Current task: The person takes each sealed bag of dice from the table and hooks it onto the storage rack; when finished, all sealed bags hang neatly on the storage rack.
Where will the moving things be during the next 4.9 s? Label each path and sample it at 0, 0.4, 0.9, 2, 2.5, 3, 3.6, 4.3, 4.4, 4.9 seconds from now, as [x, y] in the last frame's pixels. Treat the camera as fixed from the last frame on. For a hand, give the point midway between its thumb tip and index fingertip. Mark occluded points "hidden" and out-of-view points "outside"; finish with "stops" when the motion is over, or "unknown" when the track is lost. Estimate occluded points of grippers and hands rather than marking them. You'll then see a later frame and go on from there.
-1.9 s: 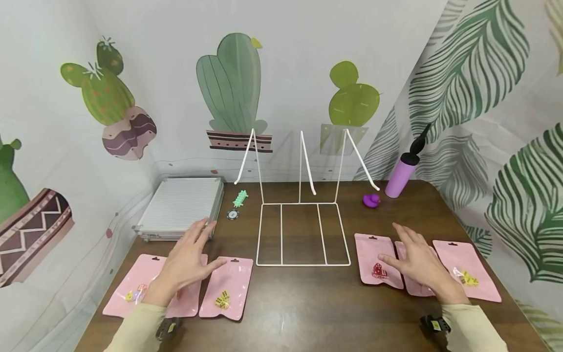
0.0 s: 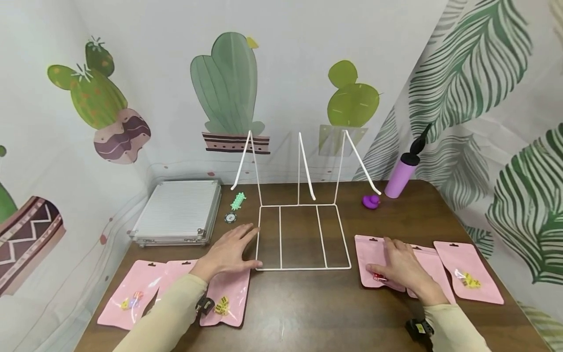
pink bag of red dice: [376, 260] [374, 260] [371, 260] [369, 259] [370, 252] [370, 247] [374, 245] [383, 243] [383, 244] [385, 238]
right hand: [378, 253] [379, 253] [379, 253] [378, 251] [378, 241] [378, 234] [382, 231] [396, 232] [397, 232] [399, 223]

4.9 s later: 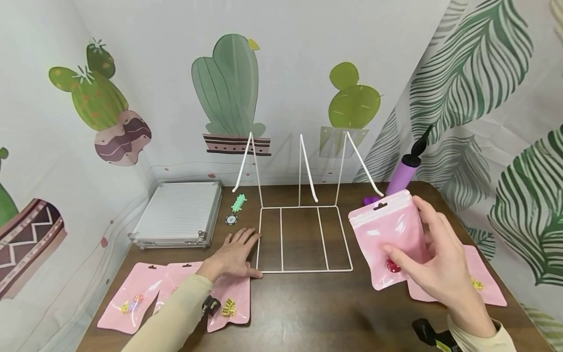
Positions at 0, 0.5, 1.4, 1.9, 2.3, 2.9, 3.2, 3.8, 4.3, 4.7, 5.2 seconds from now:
pink bag of red dice: [388, 240] [387, 232] [384, 225] [353, 172] [347, 161] stops
right hand: [402, 225] [403, 221] [395, 212] [363, 160] [357, 148] [363, 157] [368, 163] [381, 191] [396, 214] [407, 228] [415, 241]

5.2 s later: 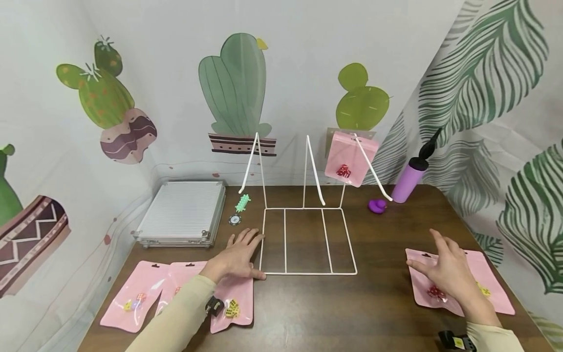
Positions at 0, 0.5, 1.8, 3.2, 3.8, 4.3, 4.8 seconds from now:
pink bag of red dice: [431, 280] [431, 280] [429, 278] [423, 276] [418, 272] [415, 263] [412, 252]
right hand: [422, 245] [427, 255] [428, 268] [432, 268] [428, 261] [424, 251] [420, 238]

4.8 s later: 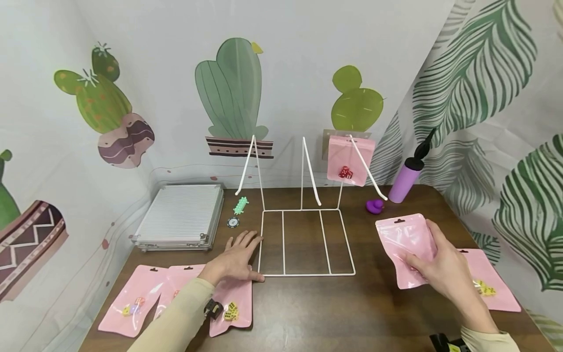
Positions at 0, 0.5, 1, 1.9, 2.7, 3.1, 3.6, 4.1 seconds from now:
pink bag of red dice: [408, 250] [403, 245] [397, 245] [396, 242] [391, 230] [381, 217] [353, 166] [348, 163]
right hand: [417, 237] [410, 231] [408, 233] [411, 234] [406, 221] [392, 204] [365, 158] [368, 157]

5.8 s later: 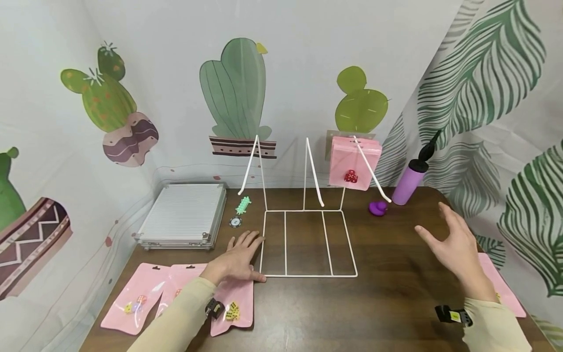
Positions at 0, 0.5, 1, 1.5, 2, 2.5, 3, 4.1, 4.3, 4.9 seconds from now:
pink bag of yellow dice: [497, 285] [497, 285] [497, 285] [481, 283] [478, 283] [477, 282] [475, 281] [433, 259] [417, 256] [373, 254]
right hand: [433, 214] [452, 232] [472, 249] [481, 261] [482, 263] [486, 266] [485, 264] [441, 241] [424, 237] [376, 236]

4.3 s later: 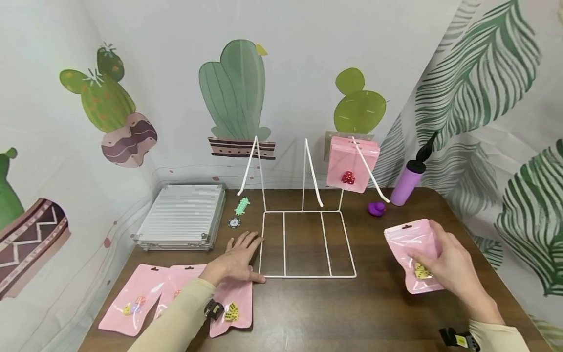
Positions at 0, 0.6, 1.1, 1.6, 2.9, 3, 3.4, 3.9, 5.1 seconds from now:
pink bag of yellow dice: [416, 255] [370, 253] [349, 246] [341, 240] [331, 231] [331, 231] [314, 192] [308, 167] [307, 166]
right hand: [422, 237] [375, 236] [355, 231] [353, 225] [339, 214] [339, 214] [327, 176] [320, 154] [333, 186]

